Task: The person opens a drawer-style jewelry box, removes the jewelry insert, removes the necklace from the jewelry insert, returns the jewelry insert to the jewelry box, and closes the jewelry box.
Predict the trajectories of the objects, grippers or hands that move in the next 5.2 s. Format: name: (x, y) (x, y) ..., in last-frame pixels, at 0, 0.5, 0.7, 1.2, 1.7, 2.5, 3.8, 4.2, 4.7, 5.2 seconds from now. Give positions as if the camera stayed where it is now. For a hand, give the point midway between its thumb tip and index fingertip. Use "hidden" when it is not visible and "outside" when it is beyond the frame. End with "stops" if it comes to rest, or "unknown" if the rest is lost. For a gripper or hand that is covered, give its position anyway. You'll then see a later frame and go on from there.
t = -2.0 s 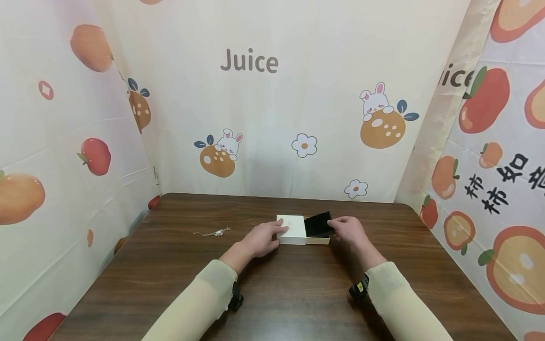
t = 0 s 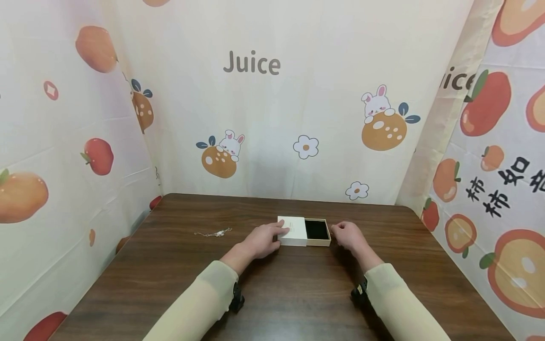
right hand: (334, 232) (331, 237) (332, 237) (332, 238) (331, 237) (329, 238) (328, 238) (325, 237) (322, 237) (320, 237)

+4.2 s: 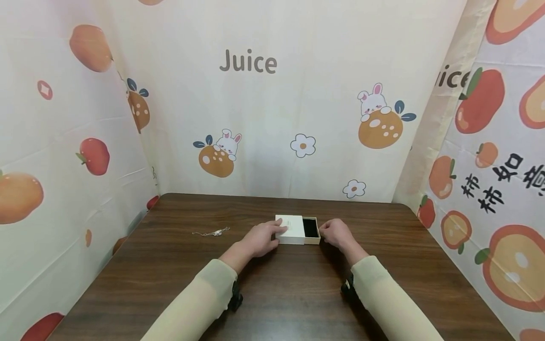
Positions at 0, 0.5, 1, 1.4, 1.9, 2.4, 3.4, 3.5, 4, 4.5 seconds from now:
white drawer-style jewelry box: (291, 229) (291, 229) (291, 229) (291, 229) (291, 229) (291, 229) (291, 229) (291, 229) (290, 228) (283, 213)
right hand: (323, 235) (319, 235) (318, 235) (316, 235) (313, 236) (307, 235) (307, 234) (307, 234) (321, 226) (323, 229)

